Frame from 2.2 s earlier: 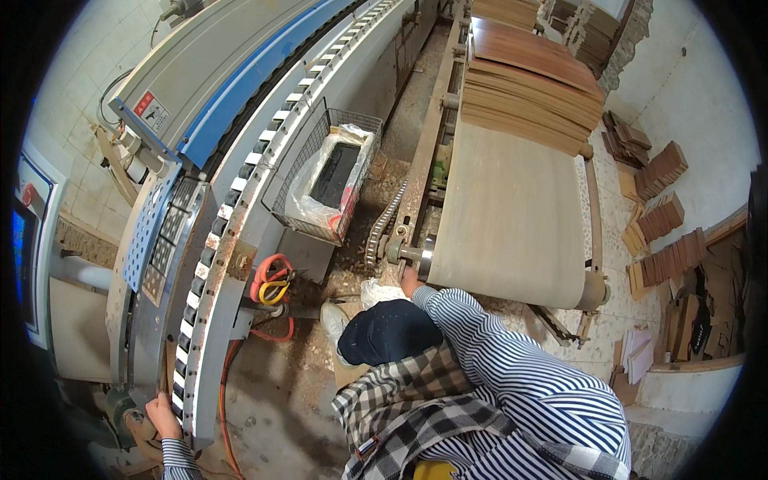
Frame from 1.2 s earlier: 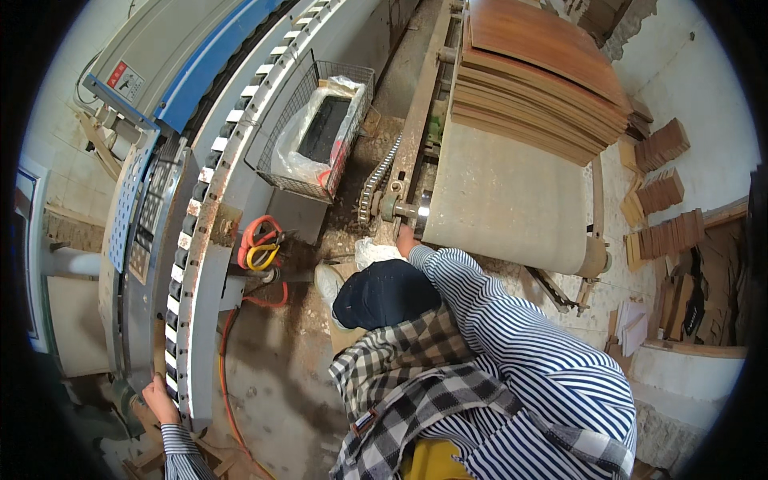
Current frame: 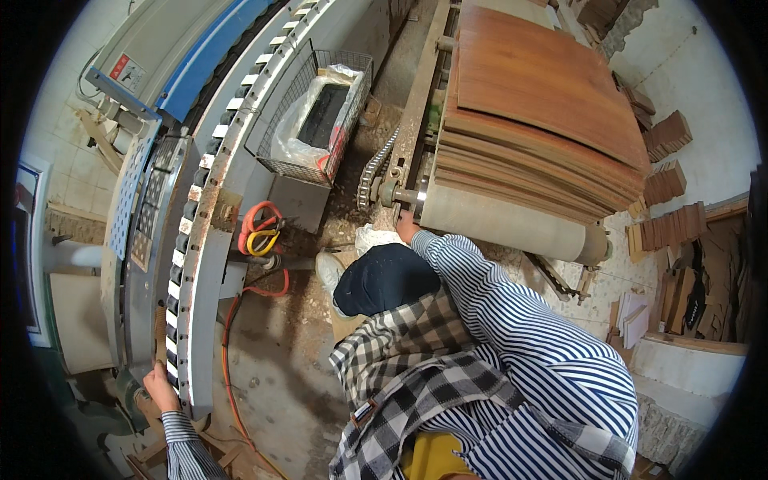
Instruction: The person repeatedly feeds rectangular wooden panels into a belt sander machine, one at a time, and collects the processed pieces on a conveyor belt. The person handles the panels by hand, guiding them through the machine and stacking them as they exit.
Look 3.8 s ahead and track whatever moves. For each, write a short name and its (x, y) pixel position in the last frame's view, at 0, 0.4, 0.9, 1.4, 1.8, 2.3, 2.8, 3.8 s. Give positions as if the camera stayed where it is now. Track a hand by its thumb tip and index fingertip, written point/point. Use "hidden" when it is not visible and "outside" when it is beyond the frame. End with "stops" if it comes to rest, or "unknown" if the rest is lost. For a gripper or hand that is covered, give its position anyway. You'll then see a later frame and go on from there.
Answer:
reddish-brown wooden panel: (546, 100) (546, 100) (543, 99) (573, 133) (559, 148) (242, 242) (189, 301) (243, 136)
left hand: (156, 361)/(160, 379) (155, 348)/(158, 363) (153, 337)/(157, 348) (157, 335)/(160, 339) (163, 331)/(166, 334) (164, 341)/(169, 344) (166, 342)/(172, 344) (161, 332)/(165, 335)
right hand: (394, 219)/(396, 216) (472, 242)/(466, 234) (632, 150)/(629, 165) (650, 215)/(643, 216) (601, 243)/(593, 241) (347, 310)/(337, 306) (257, 380)/(244, 370) (358, 208)/(347, 203)

